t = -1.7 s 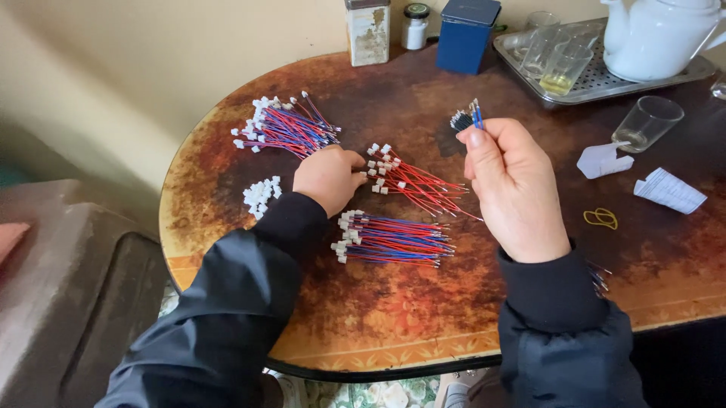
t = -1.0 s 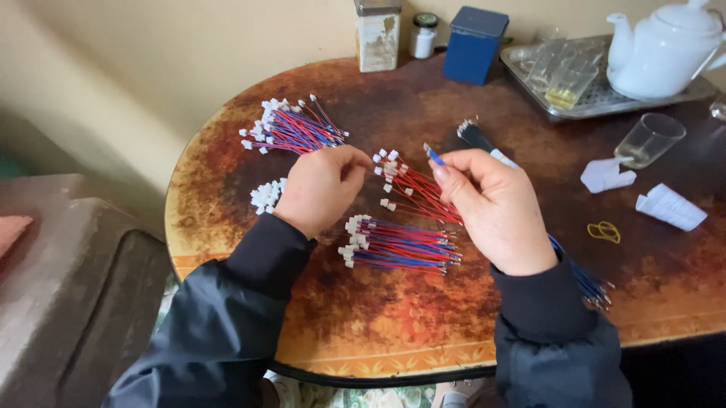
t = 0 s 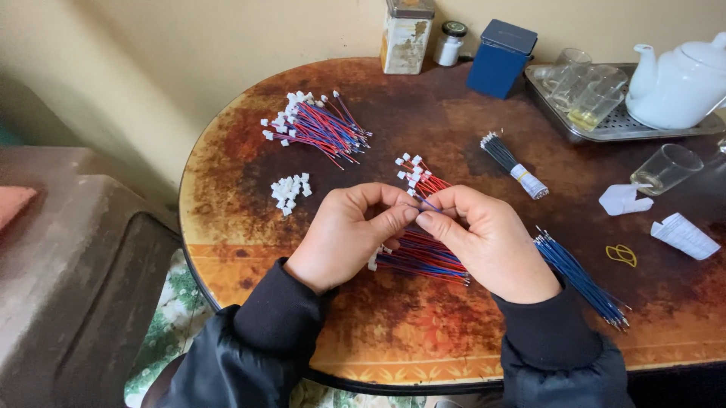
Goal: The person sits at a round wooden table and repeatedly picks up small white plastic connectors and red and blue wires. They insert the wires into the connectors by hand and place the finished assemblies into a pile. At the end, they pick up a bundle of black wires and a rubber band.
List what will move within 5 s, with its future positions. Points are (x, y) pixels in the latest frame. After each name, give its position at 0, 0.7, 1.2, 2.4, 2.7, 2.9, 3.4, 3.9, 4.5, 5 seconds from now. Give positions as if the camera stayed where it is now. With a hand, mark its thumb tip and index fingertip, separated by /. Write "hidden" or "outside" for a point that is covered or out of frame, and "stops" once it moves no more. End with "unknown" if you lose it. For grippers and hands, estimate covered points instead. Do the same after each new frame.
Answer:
small bunch of blue wires: (431, 206) (446, 189) (453, 207) (436, 207) (437, 205) (435, 207) (438, 207) (569, 136) (519, 156) (501, 186)
left hand: (414, 209)/(415, 209) (408, 205)/(409, 206) (398, 203)/(409, 201) (395, 203)/(406, 198) (396, 201)/(407, 197) (400, 206)/(408, 201) (402, 209)/(409, 207) (390, 179)/(396, 173) (418, 176)/(415, 169) (414, 187)/(416, 178)
right hand: (424, 214)/(420, 213) (437, 196)/(428, 202) (427, 205)/(423, 204) (420, 206)/(422, 214) (424, 203)/(424, 209) (423, 203)/(422, 209) (425, 204)/(423, 208) (570, 151)/(547, 158) (524, 166)/(511, 171) (473, 189)/(469, 189)

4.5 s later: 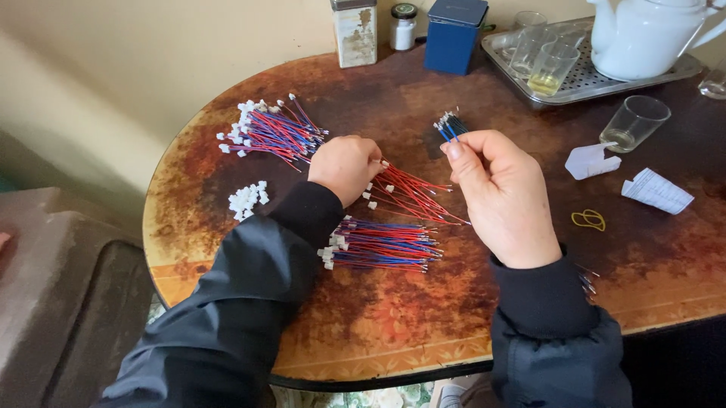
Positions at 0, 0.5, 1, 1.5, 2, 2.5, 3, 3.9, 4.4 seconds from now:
small bunch of blue wires: (450, 134) (434, 168) (377, 195) (383, 194) (379, 200) (456, 135) (443, 140) (350, 211) (348, 210)
red wire with white connector: (391, 171) (379, 182) (352, 205) (354, 206) (356, 208) hidden hidden hidden hidden
red wire with white connector: hidden hidden hidden hidden hidden hidden (398, 206) (362, 237) (361, 229)
left hand: (379, 166)/(377, 160) (358, 181)/(361, 171) (339, 200)/(349, 191) (336, 201)/(346, 191) (344, 203)/(352, 195) (338, 213)/(342, 210) (371, 211)/(373, 203) (336, 215)/(338, 203) (327, 212)/(336, 202)
right hand: (455, 144)/(447, 151) (407, 176)/(404, 176) (361, 194)/(363, 204) (367, 194)/(368, 208) (366, 197)/(366, 210) (439, 149)/(424, 156) (450, 151)/(446, 162) (358, 209)/(359, 216) (356, 210)/(360, 217)

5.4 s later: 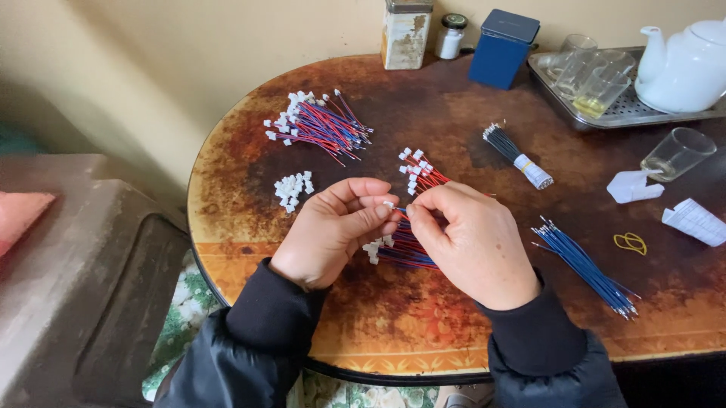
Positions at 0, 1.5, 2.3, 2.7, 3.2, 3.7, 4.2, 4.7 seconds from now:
large bundle of blue wires: (585, 267) (556, 246) (623, 236) (598, 206) (548, 143) (535, 163) (505, 171) (498, 173)
red wire with white connector: (400, 214) (431, 232) hidden hidden hidden hidden hidden hidden
left hand: (383, 209)/(384, 190) (377, 206)/(384, 197) (370, 202)/(379, 196) (354, 192)/(364, 179) (411, 191)/(416, 188) (418, 186)/(413, 188) (413, 197)/(417, 192) (411, 199)/(415, 191)
right hand: (418, 207)/(422, 222) (572, 258)/(586, 258) (630, 221)/(626, 210) (586, 209)/(567, 205) (525, 146)/(509, 148) (505, 164)/(504, 189) (478, 174)/(484, 196) (474, 177)/(483, 199)

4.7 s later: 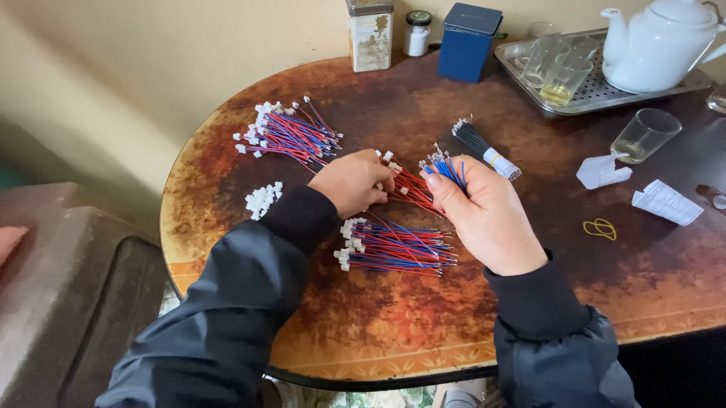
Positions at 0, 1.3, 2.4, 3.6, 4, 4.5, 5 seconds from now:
large bundle of blue wires: (447, 172) (418, 203) (411, 202) (410, 204) (405, 205) (403, 206) (546, 132)
red wire with white connector: (403, 197) (390, 233) (382, 211) (381, 213) (382, 211) (388, 232) hidden
left hand: (384, 200)/(388, 192) (386, 210)/(384, 207) (367, 204)/(375, 195) (366, 204)/(372, 195) (372, 206)/(374, 197) (375, 210)/(377, 200) (373, 193)/(376, 181)
right hand: (430, 177)/(441, 198) (395, 204)/(399, 213) (395, 207)/(402, 211) (395, 210)/(403, 218) (393, 212)/(403, 217) (391, 207)/(399, 217) (528, 135)/(514, 149)

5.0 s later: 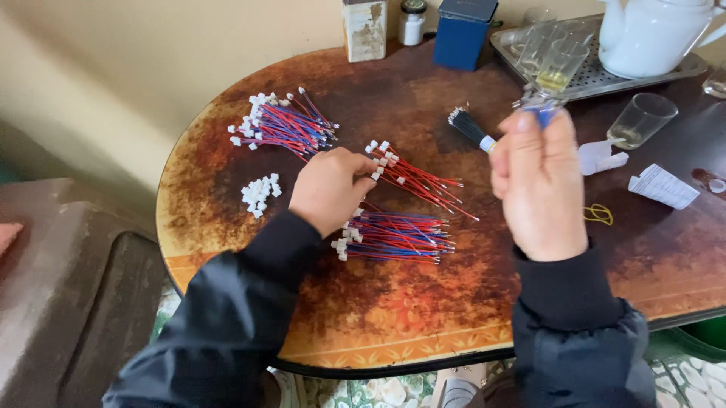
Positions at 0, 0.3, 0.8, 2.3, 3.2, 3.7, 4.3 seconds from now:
large bundle of blue wires: (541, 113) (503, 124) (449, 170) (412, 188) (409, 187) (407, 189) (411, 179)
red wire with white connector: hidden (404, 184) (405, 192) (384, 196) (380, 201) (379, 202) (386, 209)
left hand: (370, 181)/(373, 170) (383, 181)/(381, 174) (376, 189)/(385, 181) (363, 196)/(366, 175) (365, 201)/(363, 179) stops
right hand: (523, 116)/(510, 131) (490, 130)/(478, 143) (424, 176)/(439, 196) (395, 194)/(421, 211) (400, 194)/(426, 209) (397, 195)/(420, 209) (393, 186)/(412, 208)

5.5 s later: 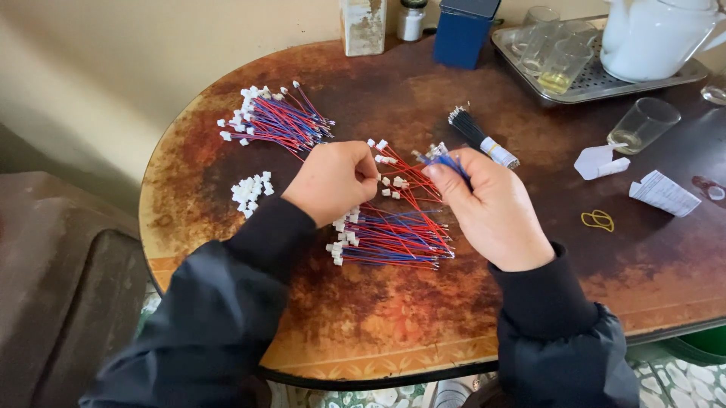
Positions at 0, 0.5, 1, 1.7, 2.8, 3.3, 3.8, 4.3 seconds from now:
large bundle of blue wires: (450, 167) (422, 189) (428, 184) (421, 187) (406, 195) (406, 196) (400, 199) (521, 124)
red wire with white connector: (406, 195) (388, 202) (390, 186) (392, 193) (379, 201) (379, 202) (379, 204) (421, 221)
left hand: (366, 181)/(369, 182) (366, 199)/(382, 195) (367, 202)/(373, 197) (367, 200)/(375, 199) (361, 199)/(370, 194) (363, 203)/(370, 196) (368, 203)/(376, 198) (366, 199)/(371, 191)
right hand: (434, 170)/(440, 185) (399, 196)/(398, 198) (402, 194)/(402, 182) (397, 191)/(401, 188) (390, 200)/(393, 197) (390, 200)/(399, 207) (382, 201)/(392, 203) (506, 128)/(491, 140)

